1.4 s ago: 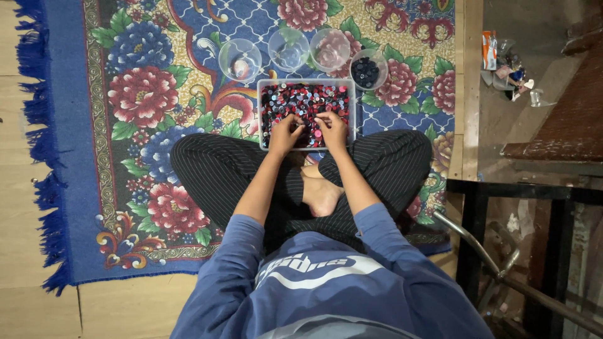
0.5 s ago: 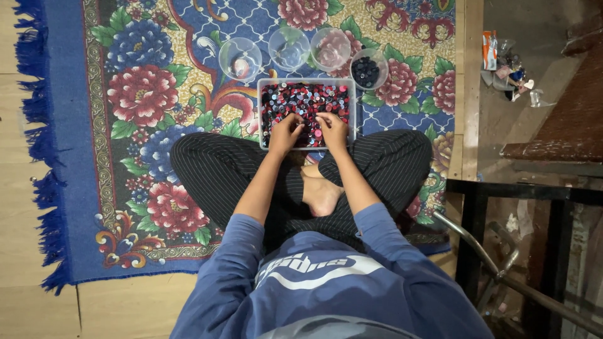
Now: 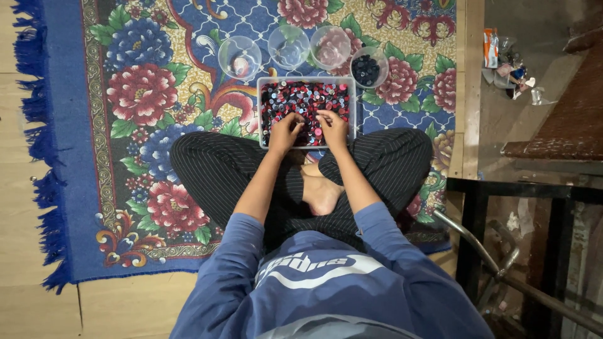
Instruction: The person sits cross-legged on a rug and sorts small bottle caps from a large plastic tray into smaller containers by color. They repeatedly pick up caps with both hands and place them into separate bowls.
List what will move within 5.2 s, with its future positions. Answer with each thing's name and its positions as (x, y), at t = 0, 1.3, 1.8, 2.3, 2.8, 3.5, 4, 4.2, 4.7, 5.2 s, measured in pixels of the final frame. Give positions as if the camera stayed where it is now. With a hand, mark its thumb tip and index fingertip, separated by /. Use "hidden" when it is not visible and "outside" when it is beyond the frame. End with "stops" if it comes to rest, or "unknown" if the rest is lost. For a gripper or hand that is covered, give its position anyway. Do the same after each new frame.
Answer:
small black cap: hidden hidden hidden (320, 120) (324, 118) (324, 116) (338, 108) (364, 81) hidden hidden
left hand: (303, 125)/(304, 120) (303, 123)/(307, 119) (305, 124)/(308, 120) (299, 123)/(289, 105) (313, 116)/(305, 112) (305, 120)/(302, 115) (305, 121)/(301, 115) (303, 121)/(299, 115) (304, 122)/(300, 116) (306, 124)/(306, 117)
right hand: (318, 116)/(317, 110) (308, 123)/(307, 117) (307, 125)/(310, 122) (319, 120)/(321, 119) (324, 117)/(326, 117) (324, 117)/(326, 117) (339, 105)/(340, 106) (362, 78)/(361, 79) (305, 120)/(307, 110) (307, 123)/(308, 113)

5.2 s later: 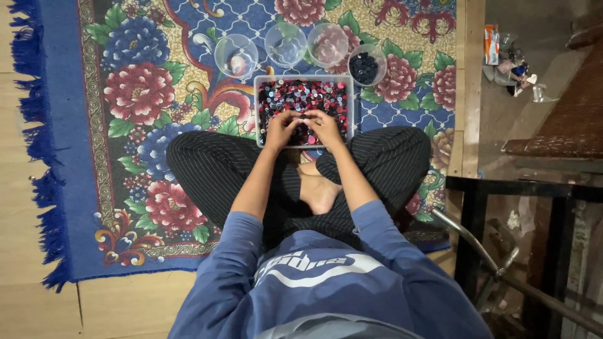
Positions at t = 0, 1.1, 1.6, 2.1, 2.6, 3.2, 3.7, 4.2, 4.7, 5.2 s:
small black cap: hidden hidden hidden hidden hidden (303, 118) (308, 116) (327, 107) (374, 67) hidden
right hand: (305, 120)/(305, 110) (313, 114)/(316, 111) (311, 114)/(314, 108) (315, 112)/(314, 108) (305, 120)/(306, 111) (305, 121)/(305, 113) (309, 117)/(309, 111) (325, 108)/(327, 105) (376, 67)/(380, 63) (374, 78)/(380, 74)

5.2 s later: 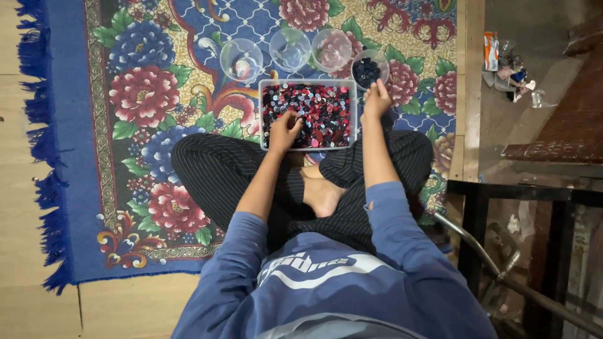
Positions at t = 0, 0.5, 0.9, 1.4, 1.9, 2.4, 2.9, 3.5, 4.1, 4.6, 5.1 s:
small black cap: hidden hidden hidden hidden (321, 116) (317, 115) (318, 115) (329, 115) (368, 77) hidden hidden
left hand: (302, 121)/(300, 116) (301, 120)/(302, 113) (304, 122)/(305, 117) (306, 128)/(307, 118) (304, 127)/(305, 124) (295, 118)/(297, 109) (292, 114)/(293, 110) (311, 135)/(313, 122) (310, 135)/(311, 130) (302, 123)/(300, 117) (302, 125)/(301, 119)
right hand: (374, 82)/(379, 78) (303, 121)/(303, 113) (305, 122)/(305, 118) (313, 121)/(313, 117) (321, 117)/(323, 114) (317, 120)/(319, 110) (319, 117)/(318, 112) (330, 112)/(328, 111) (363, 75)/(373, 72) (309, 122)/(311, 115) (305, 126)/(304, 119)

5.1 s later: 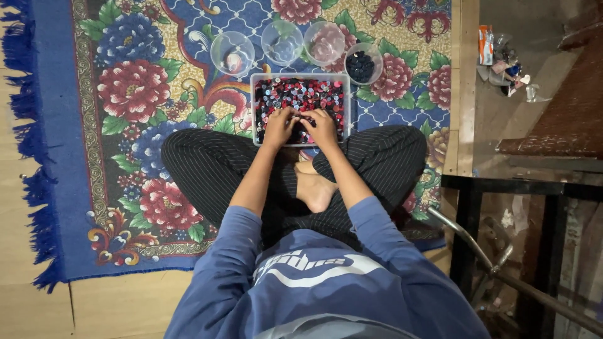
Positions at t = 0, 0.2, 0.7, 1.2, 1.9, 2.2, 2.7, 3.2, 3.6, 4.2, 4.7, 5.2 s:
small black cap: hidden hidden hidden (311, 111) (310, 112) (312, 111) (316, 109) (361, 79) hidden hidden hidden hidden
left hand: (299, 119)/(298, 113) (300, 121)/(296, 116) (301, 121)/(293, 118) (296, 119)/(297, 113) (297, 118)/(294, 114) (297, 117)/(294, 114) (296, 116)/(294, 114) (290, 109)/(293, 108) (291, 110)/(293, 108) (295, 113)/(296, 111) (296, 114)/(296, 112) (298, 116)/(293, 99)
right hand: (301, 120)/(300, 113) (303, 119)/(300, 115) (306, 113)/(309, 110) (310, 111)/(313, 108) (310, 113)/(313, 109) (311, 111)/(314, 109) (314, 109)/(318, 108) (357, 77)/(360, 80) (358, 83)/(364, 84) (320, 93)/(319, 88) (298, 117)/(298, 113) (305, 113)/(306, 110)

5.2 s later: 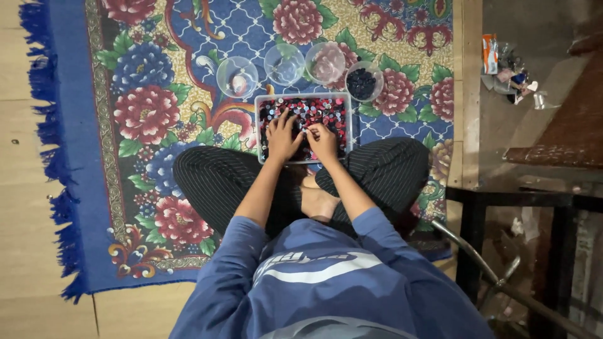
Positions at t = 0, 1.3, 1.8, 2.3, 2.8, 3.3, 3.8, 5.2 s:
small black cap: (308, 129) (370, 86) hidden hidden hidden hidden hidden hidden
left hand: (301, 134)/(295, 118) (298, 136)/(299, 132) (294, 134)/(295, 130) (294, 131)/(292, 129) (300, 137)/(299, 125) (301, 139)/(300, 130) stops
right hand: (307, 131)/(309, 128) (367, 87)/(374, 80) (306, 118)/(307, 114) (324, 125)/(324, 122) (340, 107)/(341, 104) (310, 116)/(312, 111) (307, 127)/(309, 122) (327, 124)/(329, 116)

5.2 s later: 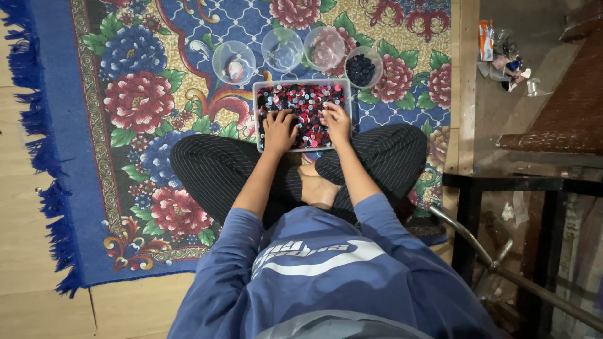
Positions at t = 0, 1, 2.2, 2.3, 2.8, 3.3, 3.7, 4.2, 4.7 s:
small black cap: hidden hidden hidden hidden hidden (322, 118) (323, 118) (323, 115) (363, 75)
left hand: (297, 127)/(296, 118) (284, 124)/(282, 110) (299, 128)/(295, 125) (297, 128)/(292, 123) (303, 131)/(299, 124) (289, 117)/(289, 110) (290, 111)/(285, 103) (287, 117)/(286, 114) (287, 118)/(285, 116)
right hand: (324, 110)/(326, 102) (337, 95)/(337, 89) (322, 125)/(319, 122) (322, 125)/(319, 122) (322, 121)/(322, 118) (322, 120)/(323, 116) (322, 120)/(323, 117) (324, 117)/(325, 113) (359, 78)/(367, 69)

